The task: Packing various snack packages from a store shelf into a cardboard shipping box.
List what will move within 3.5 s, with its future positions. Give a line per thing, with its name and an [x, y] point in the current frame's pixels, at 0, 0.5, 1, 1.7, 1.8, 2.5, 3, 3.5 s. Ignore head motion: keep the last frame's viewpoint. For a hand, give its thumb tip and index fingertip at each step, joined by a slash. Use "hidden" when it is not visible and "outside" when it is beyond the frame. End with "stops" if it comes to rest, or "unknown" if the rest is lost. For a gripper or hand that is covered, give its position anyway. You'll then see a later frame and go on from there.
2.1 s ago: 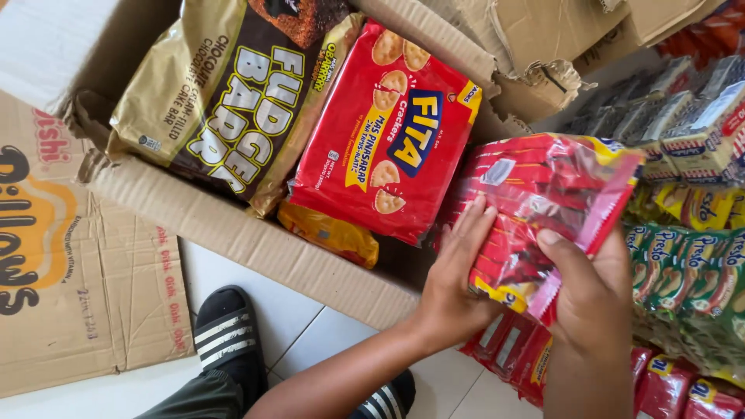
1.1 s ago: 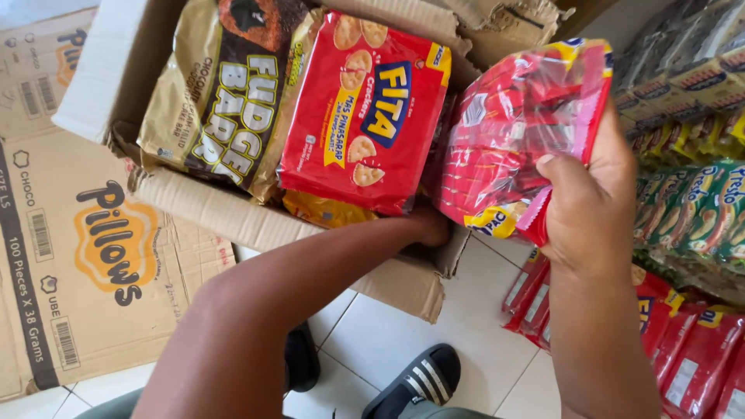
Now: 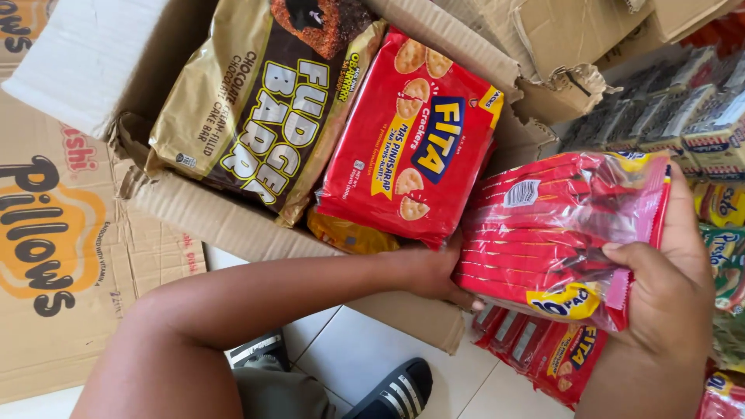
red 10-pack of crackers: [561, 236] [545, 231] [558, 212] [568, 226] [552, 238] [542, 289] [530, 290] [524, 288]
left hand: [476, 309]/[463, 231] [473, 303]/[460, 273] [484, 294]/[473, 247] [481, 261]/[473, 231] [462, 252]/[458, 230] [424, 351]/[439, 261] [416, 334]/[382, 290] [409, 304]/[367, 287]
right hand: [614, 251]/[661, 157] [583, 245]/[634, 165] [664, 200]/[649, 164] [640, 198]/[618, 169] [645, 212]/[623, 188] [622, 265]/[613, 230] [612, 248]/[597, 234] [588, 278]/[584, 239]

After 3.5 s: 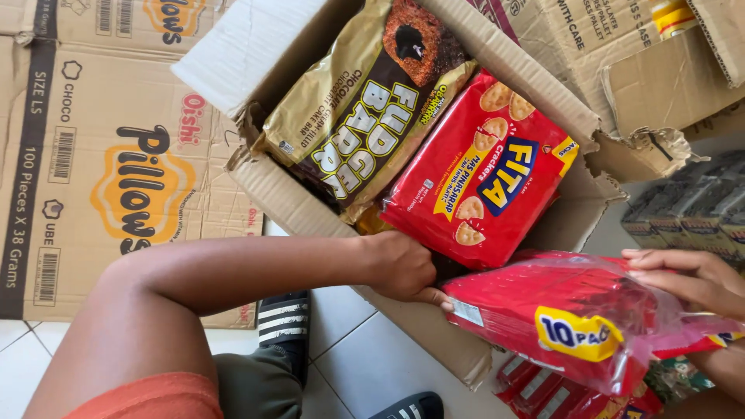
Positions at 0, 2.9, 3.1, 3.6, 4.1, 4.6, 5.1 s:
red 10-pack of crackers: [565, 314] [491, 264] [506, 266] [509, 265] [568, 295] [623, 318] [583, 262]
left hand: [448, 307]/[404, 285] [438, 330]/[416, 281] [453, 324]/[435, 278] [455, 328]/[434, 265] [481, 340]/[493, 267] outside/[623, 331] [530, 348]/[586, 260]

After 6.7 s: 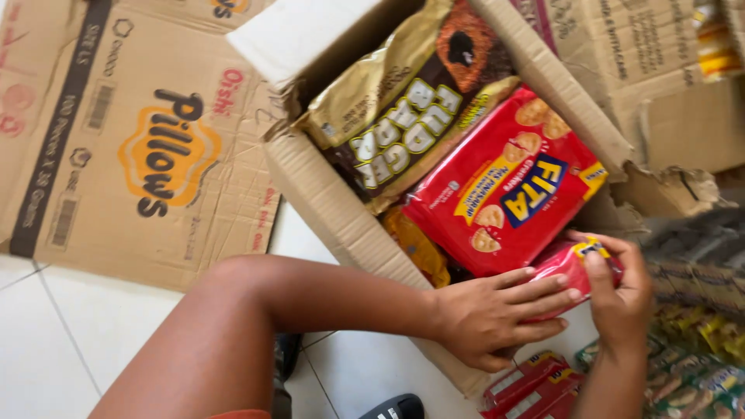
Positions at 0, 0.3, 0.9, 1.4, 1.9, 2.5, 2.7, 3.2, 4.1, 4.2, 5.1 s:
red 10-pack of crackers: [565, 277] [570, 270] [563, 281] [565, 270] [563, 272] [567, 270] [565, 289] [557, 297] stops
cardboard shipping box of snacks: [448, 175] [448, 175] [448, 175] [448, 175] [448, 175] [448, 175] [448, 175] [448, 175] [465, 169] [474, 173] [472, 205]
left hand: [508, 361]/[562, 327] [502, 345]/[560, 338] [501, 336]/[556, 337] [544, 355]/[581, 315] [570, 379]/[585, 290] [560, 375]/[582, 289] [548, 346]/[583, 282] [535, 319]/[573, 258] [289, 56]/[305, 38] [347, 111]/[352, 57] [352, 133]/[310, 119]
right hand: [595, 252]/[593, 238] [609, 252]/[607, 240] [605, 254]/[602, 253] [604, 234]/[609, 223] [601, 233]/[597, 223] [596, 237]/[606, 219] [615, 257]/[631, 236] [661, 287]/[673, 262] [631, 260]/[603, 239] [630, 269]/[605, 244] [654, 234]/[626, 204]

